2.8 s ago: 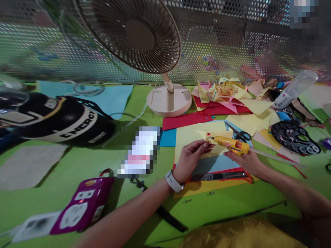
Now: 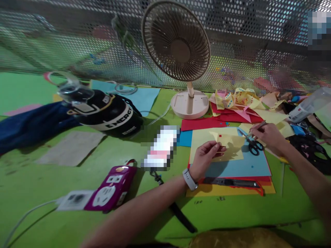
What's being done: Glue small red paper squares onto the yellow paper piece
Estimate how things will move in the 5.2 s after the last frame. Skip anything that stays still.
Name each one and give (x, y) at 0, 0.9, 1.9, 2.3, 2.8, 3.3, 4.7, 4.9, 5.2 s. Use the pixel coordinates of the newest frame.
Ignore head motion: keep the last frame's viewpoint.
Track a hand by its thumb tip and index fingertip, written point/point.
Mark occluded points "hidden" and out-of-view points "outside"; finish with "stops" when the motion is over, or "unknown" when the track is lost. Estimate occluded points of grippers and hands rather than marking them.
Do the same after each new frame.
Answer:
metal tweezers: hidden (216, 118) (215, 120) (215, 123) (214, 123) (221, 116) (251, 144) stops

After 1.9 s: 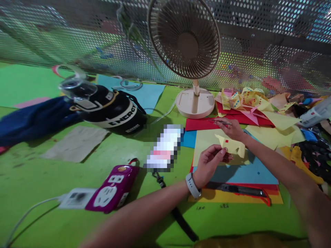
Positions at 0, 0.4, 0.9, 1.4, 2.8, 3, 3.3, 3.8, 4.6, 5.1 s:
metal tweezers: (221, 121) (221, 124) (220, 124) (228, 118) (260, 150) stops
right hand: (217, 123)/(213, 120) (216, 125)/(212, 121) (216, 125)/(211, 122) (222, 118)/(219, 117) (257, 150)/(254, 146) (257, 150)/(254, 147) (257, 150)/(253, 146) (257, 154)/(253, 149) stops

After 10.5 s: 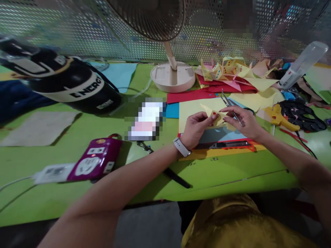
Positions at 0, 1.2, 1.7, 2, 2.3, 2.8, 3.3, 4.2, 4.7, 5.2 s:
folded yellow paper piece: (217, 116) (222, 115) (223, 117) (222, 115) (216, 118) (217, 118) (224, 108) (220, 112) (206, 102) (217, 107)
metal tweezers: (232, 110) (235, 109) (233, 113) (237, 109) (232, 114) (232, 115) (241, 109) (242, 110) (239, 113) (227, 127)
small red paper square: hidden (219, 114) (219, 114) (219, 114) (217, 115) (214, 118) (222, 108) (216, 110) (203, 100) (213, 106)
left hand: (218, 116)/(212, 121) (221, 118)/(217, 121) (224, 121)/(220, 124) (220, 118)/(217, 120) (220, 120)/(219, 123) (225, 126)/(221, 119) (213, 112)/(214, 116) (215, 114)/(215, 118) (203, 104)/(202, 108) (212, 107)/(211, 113)
right hand: (223, 119)/(219, 112) (226, 116)/(223, 109) (222, 118)/(225, 117) (231, 111)/(227, 113) (227, 118)/(223, 119) (227, 118)/(223, 119) (234, 108)/(231, 109) (238, 105)/(231, 102) (247, 101)/(234, 103) (228, 120)/(218, 124)

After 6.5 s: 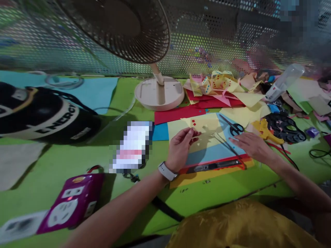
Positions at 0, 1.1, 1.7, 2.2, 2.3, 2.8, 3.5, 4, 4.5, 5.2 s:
yellow hot glue gun: (265, 131) (275, 124) (220, 130) (220, 131) (219, 131) (219, 131) (219, 131) (219, 131) (222, 132) (271, 136)
right hand: (244, 143)/(232, 139) (271, 131)/(274, 126) (217, 138)/(214, 137) (217, 140)/(212, 136) (217, 140)/(212, 137) (216, 141)/(211, 136) (216, 141)/(212, 137) (216, 141)/(213, 139) (221, 140)/(225, 139) (274, 144)/(275, 133)

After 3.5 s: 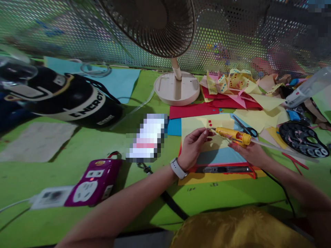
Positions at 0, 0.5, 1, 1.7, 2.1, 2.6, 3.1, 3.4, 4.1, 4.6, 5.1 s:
yellow hot glue gun: (234, 136) (234, 136) (239, 137) (288, 146) (292, 146) stops
metal tweezers: (236, 150) (236, 150) (236, 150) (236, 150) (236, 148) (251, 143) (258, 129) (245, 134) (216, 99) (212, 99) (209, 99)
right hand: (229, 145)/(224, 139) (228, 144)/(225, 141) (235, 144)/(238, 144) (289, 155)/(292, 143) (244, 161)/(250, 161) (256, 146)/(251, 142) (256, 131)/(254, 135) (262, 129)/(247, 134) (219, 92)/(218, 96) (210, 93)/(211, 98) (206, 96)/(207, 99)

